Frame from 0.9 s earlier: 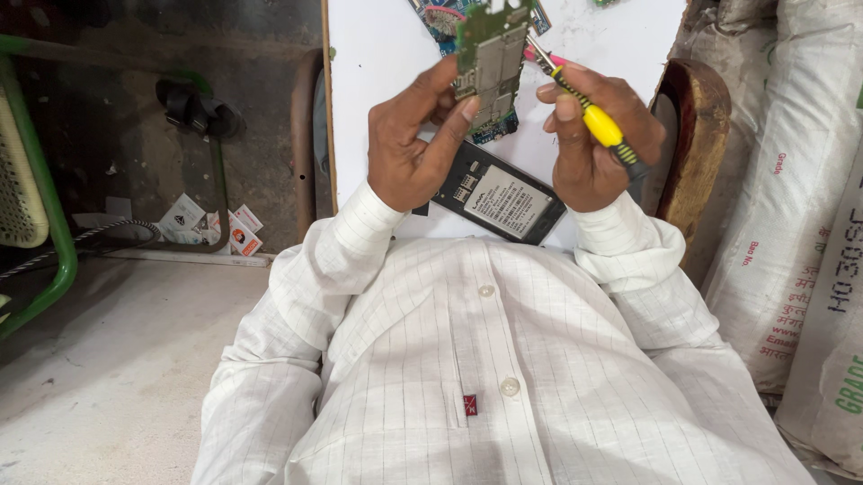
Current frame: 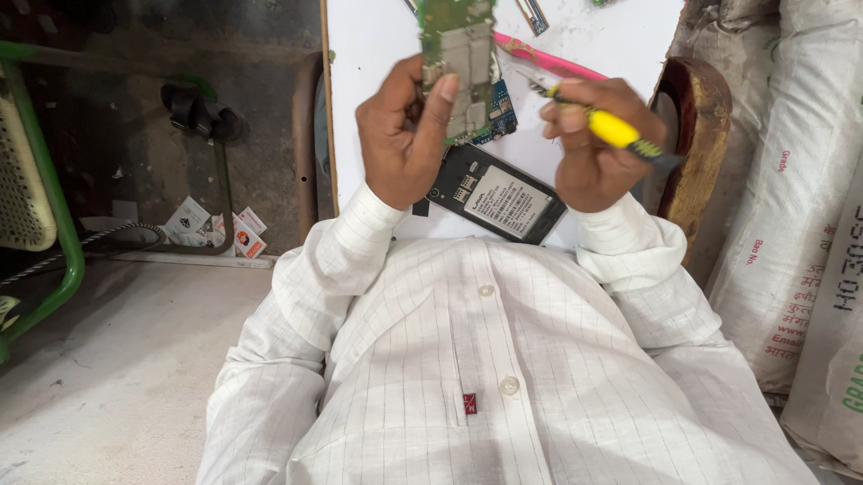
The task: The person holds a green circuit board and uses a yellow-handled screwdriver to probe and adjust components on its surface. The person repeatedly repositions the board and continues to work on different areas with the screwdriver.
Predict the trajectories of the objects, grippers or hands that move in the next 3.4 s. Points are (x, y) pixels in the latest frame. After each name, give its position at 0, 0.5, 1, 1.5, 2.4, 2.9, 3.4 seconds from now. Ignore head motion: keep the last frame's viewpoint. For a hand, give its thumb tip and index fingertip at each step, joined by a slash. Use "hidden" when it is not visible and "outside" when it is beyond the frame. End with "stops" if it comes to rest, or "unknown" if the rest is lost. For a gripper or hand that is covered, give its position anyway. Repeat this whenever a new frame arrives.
green circuit board: (457, 65) (432, 51) (426, 44) (433, 45) (426, 48) stops
yellow-handled screwdriver: (605, 125) (602, 117) (592, 127) (575, 129) (554, 134) (528, 153) (554, 153)
left hand: (450, 83)/(453, 64) (421, 68)/(426, 58) (418, 68)/(421, 43) (421, 68)/(424, 44) (421, 77)/(423, 61) (420, 81)/(421, 58) (418, 71)/(413, 46)
right hand: (560, 110)/(563, 87) (570, 107)/(572, 77) (561, 115)/(559, 95) (540, 114)/(541, 99) (509, 117)/(522, 100) (496, 132)/(495, 119) (509, 129)/(525, 111)

